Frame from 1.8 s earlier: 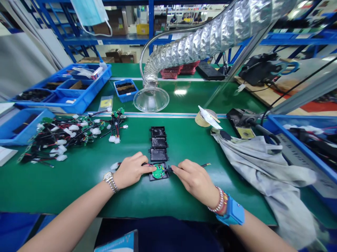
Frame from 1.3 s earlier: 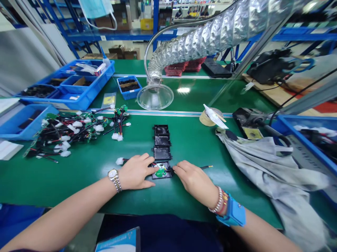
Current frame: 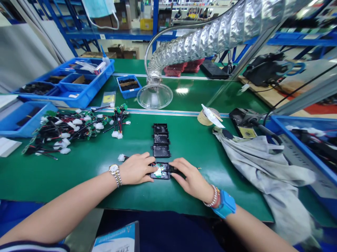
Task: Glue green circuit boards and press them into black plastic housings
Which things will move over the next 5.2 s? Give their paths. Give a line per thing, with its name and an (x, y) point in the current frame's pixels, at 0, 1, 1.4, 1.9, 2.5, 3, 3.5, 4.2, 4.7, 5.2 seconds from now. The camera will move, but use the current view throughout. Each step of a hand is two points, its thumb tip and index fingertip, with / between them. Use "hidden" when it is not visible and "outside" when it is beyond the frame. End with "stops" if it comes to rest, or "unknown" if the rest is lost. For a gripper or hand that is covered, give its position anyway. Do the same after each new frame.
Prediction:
left hand: (153, 178)/(157, 168) (143, 165)/(150, 157) (146, 161)/(143, 165) (148, 167)/(145, 170) (145, 166)/(149, 167) (140, 156)/(147, 151) (148, 165)/(148, 167) (148, 167)/(147, 169) stops
right hand: (171, 172)/(166, 169) (164, 178)/(159, 173) (164, 177)/(159, 173) (163, 177)/(158, 171) (163, 176)/(155, 166) (163, 176)/(156, 168) (163, 176)/(156, 166) (160, 177)/(156, 164) stops

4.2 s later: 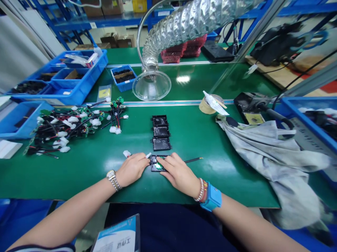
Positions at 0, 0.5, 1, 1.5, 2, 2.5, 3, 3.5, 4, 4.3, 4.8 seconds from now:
green circuit board with wires: (158, 165) (159, 165) (158, 165) (162, 186) (165, 191) stops
black plastic housing: (159, 164) (159, 164) (159, 164) (162, 186) (165, 191) stops
green circuit board with wires: hidden hidden hidden hidden hidden (117, 103) (95, 83) (103, 111) (97, 116) (102, 119) (102, 121)
black plastic housing: (162, 143) (162, 143) (162, 143) (162, 143) (162, 145) (164, 170) stops
left hand: (148, 161)/(148, 164) (146, 162)/(148, 164) (148, 162)/(148, 165) (147, 187)/(147, 190) (140, 189)/(147, 191) (118, 112)/(118, 112) (92, 95)/(96, 102) (104, 121)/(106, 120) (102, 120)/(102, 121) (107, 127)/(106, 119) (114, 129)/(116, 129)
right hand: (161, 171)/(156, 159) (162, 171)/(156, 159) (161, 171)/(156, 161) (177, 182)/(173, 184) (173, 156)/(165, 151) (176, 175)/(164, 177) (176, 156)/(167, 152) (112, 107)/(116, 112) (103, 112)/(109, 117) (105, 108)/(110, 115) (113, 126)/(102, 116)

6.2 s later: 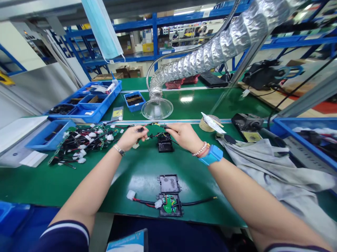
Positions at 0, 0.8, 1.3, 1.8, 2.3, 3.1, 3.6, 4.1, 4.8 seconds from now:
white glue tube: (213, 123) (213, 123) (213, 123) (213, 123) (213, 123) (235, 124) (221, 145) (215, 159) (204, 187)
green circuit board with wires: (155, 130) (159, 135) (162, 137) (171, 157) (168, 181) stops
left hand: (148, 132)/(148, 132) (154, 131)/(154, 134) (132, 142)/(134, 142) (161, 162)/(163, 164) (158, 183)/(160, 185) stops
right hand: (166, 129)/(163, 132) (172, 135)/(171, 140) (182, 142)/(180, 144) (187, 162)/(183, 162) (185, 182)/(182, 181) (248, 128)/(233, 130) (230, 141)/(222, 153) (220, 149)/(216, 167) (192, 178)/(189, 185)

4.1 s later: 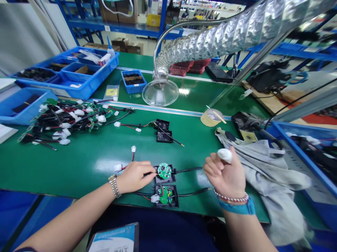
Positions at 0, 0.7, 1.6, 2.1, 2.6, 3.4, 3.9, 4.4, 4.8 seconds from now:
white glue tube: (225, 155) (209, 184) (203, 185) (203, 191) (193, 187) (213, 112) (217, 118) stops
left hand: (154, 172)/(154, 176) (154, 173)/(154, 176) (155, 173)/(155, 176) (155, 173)/(154, 176) (155, 173)/(155, 176) (154, 173)/(154, 177) (155, 172)/(158, 173) stops
right hand: (234, 146)/(225, 164) (196, 173)/(190, 178) (191, 175)/(190, 186) (189, 180)/(186, 187) (178, 175)/(175, 180) (218, 113)/(212, 110) (178, 171)/(176, 169) (192, 170)/(182, 168) (186, 177)/(178, 176)

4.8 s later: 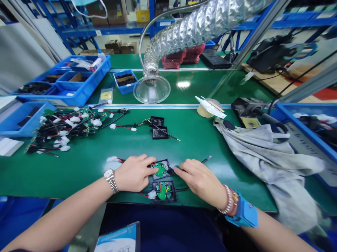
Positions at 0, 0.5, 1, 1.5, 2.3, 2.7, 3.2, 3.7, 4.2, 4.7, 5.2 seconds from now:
left hand: (147, 173)/(157, 170) (157, 179)/(156, 171) (158, 178)/(156, 171) (157, 174)/(157, 171) (156, 173)/(156, 171) (148, 167)/(154, 161) (144, 164)/(141, 172) (145, 169)/(145, 173) (146, 172)/(146, 174) (146, 171)/(147, 175) (142, 173)/(144, 167)
right hand: (181, 172)/(174, 171) (173, 165)/(170, 168) (175, 169)/(174, 173) (176, 166)/(175, 172) (166, 176)/(164, 172) (164, 179)/(160, 173) (163, 176)/(161, 175) (163, 175)/(159, 174) (159, 178)/(155, 170) (160, 178)/(156, 167) (165, 177)/(160, 165)

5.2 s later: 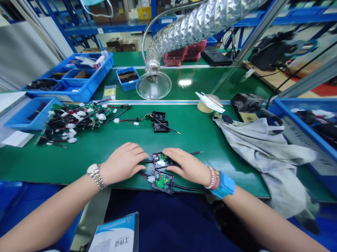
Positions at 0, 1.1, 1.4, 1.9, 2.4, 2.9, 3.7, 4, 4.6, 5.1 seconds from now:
white glue tube: (210, 103) (210, 103) (210, 103) (210, 103) (210, 103) (210, 102) (201, 138) (197, 146) (195, 149) (192, 153)
black plastic housing: (162, 161) (163, 180) stops
green circuit board with wires: (148, 115) (148, 115) (148, 115) (150, 137) (159, 145) stops
black plastic housing: (161, 127) (161, 127) (159, 129) (161, 150) stops
left hand: (146, 161)/(147, 156) (140, 155)/(142, 148) (142, 123)/(143, 119) (143, 138)/(144, 141) (152, 147)/(150, 153) stops
right hand: (167, 166)/(162, 154) (180, 162)/(170, 150) (163, 129)/(162, 127) (179, 140)/(174, 142) (184, 145)/(180, 147) (222, 98)/(211, 105) (192, 130)/(187, 142) (183, 137)/(177, 143) (180, 139)/(176, 145) (177, 143)/(175, 148)

